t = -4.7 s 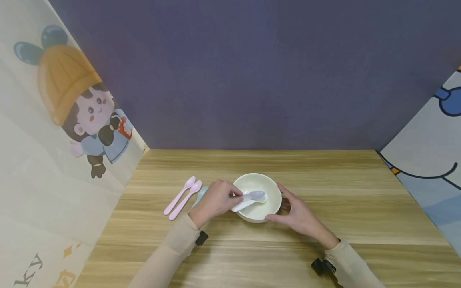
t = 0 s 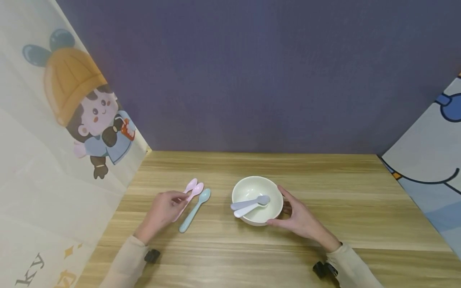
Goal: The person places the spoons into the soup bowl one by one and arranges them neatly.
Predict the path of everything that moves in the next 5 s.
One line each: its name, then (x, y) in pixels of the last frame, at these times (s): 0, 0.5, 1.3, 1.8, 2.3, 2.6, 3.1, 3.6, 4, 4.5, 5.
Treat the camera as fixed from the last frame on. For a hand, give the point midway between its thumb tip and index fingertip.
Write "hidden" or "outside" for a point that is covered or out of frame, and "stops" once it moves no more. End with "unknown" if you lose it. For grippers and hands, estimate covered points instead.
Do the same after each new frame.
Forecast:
pink plastic spoon: (186, 190) (186, 190) (184, 194) (183, 195) (183, 195) (182, 195) (184, 195) (186, 195) (190, 194) (194, 194) (202, 194)
left hand: (188, 200) (183, 200) (180, 202) (179, 203) (179, 203) (178, 203) (177, 203) (180, 201) (183, 200) (186, 201) (196, 200)

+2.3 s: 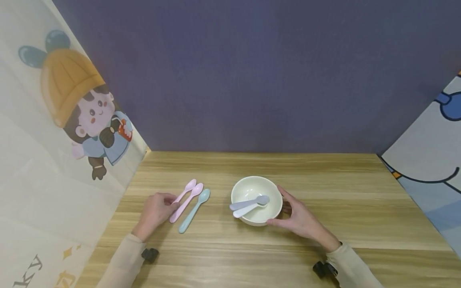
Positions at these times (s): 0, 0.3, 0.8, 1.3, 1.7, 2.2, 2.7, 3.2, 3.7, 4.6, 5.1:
pink plastic spoon: (180, 196) (180, 196) (181, 195) (183, 195) (187, 195) (191, 195) (199, 194) (208, 194) (216, 193) (224, 194) (228, 193)
left hand: (178, 204) (177, 204) (176, 203) (179, 202) (182, 200) (185, 201) (195, 200) (203, 201) (210, 201) (218, 200) (222, 199)

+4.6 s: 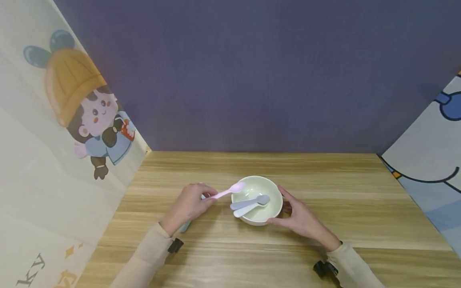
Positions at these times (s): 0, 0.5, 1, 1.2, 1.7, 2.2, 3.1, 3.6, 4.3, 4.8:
pink plastic spoon: (224, 193) (227, 193) (232, 193) (233, 193) (238, 195) (243, 196) (248, 197) stops
left hand: (219, 199) (222, 198) (228, 199) (229, 200) (234, 200) (238, 199) (243, 199) (241, 199) (231, 198) (224, 200)

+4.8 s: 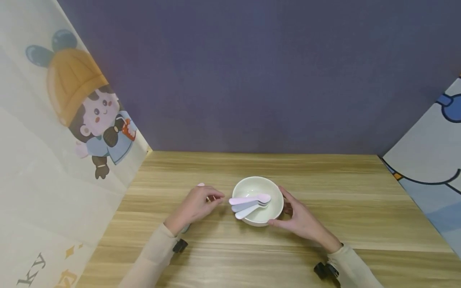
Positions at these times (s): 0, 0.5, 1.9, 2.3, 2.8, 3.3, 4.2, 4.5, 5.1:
pink plastic spoon: (200, 185) (200, 185) (200, 185) (191, 199) (189, 201) (188, 200) (189, 199) (193, 198) (196, 197)
left hand: (225, 200) (215, 201) (194, 198) (190, 202) (189, 207) (188, 207) (188, 205) (190, 203) (193, 202)

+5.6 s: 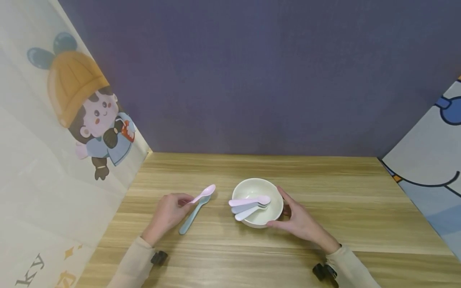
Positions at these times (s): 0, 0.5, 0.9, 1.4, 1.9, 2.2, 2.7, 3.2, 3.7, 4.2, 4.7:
pink plastic spoon: (197, 199) (200, 200) (202, 200) (205, 200) (210, 199) (212, 198) (215, 198) (219, 198) (222, 196) (226, 195) (229, 194)
left hand: (195, 204) (198, 204) (199, 204) (202, 204) (206, 204) (208, 203) (212, 203) (215, 203) (218, 201) (222, 199) (225, 198)

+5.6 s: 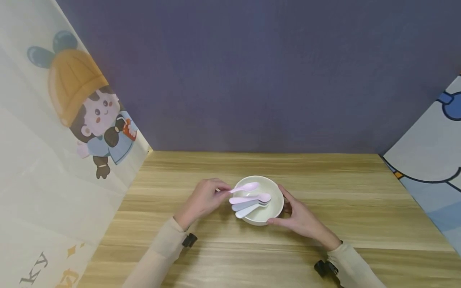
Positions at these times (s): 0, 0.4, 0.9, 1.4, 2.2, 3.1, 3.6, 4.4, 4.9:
pink plastic spoon: (238, 189) (242, 191) (248, 194) stops
left hand: (234, 193) (237, 194) (243, 195) (246, 195) (249, 195) (250, 196) (246, 191) (234, 190) (226, 192)

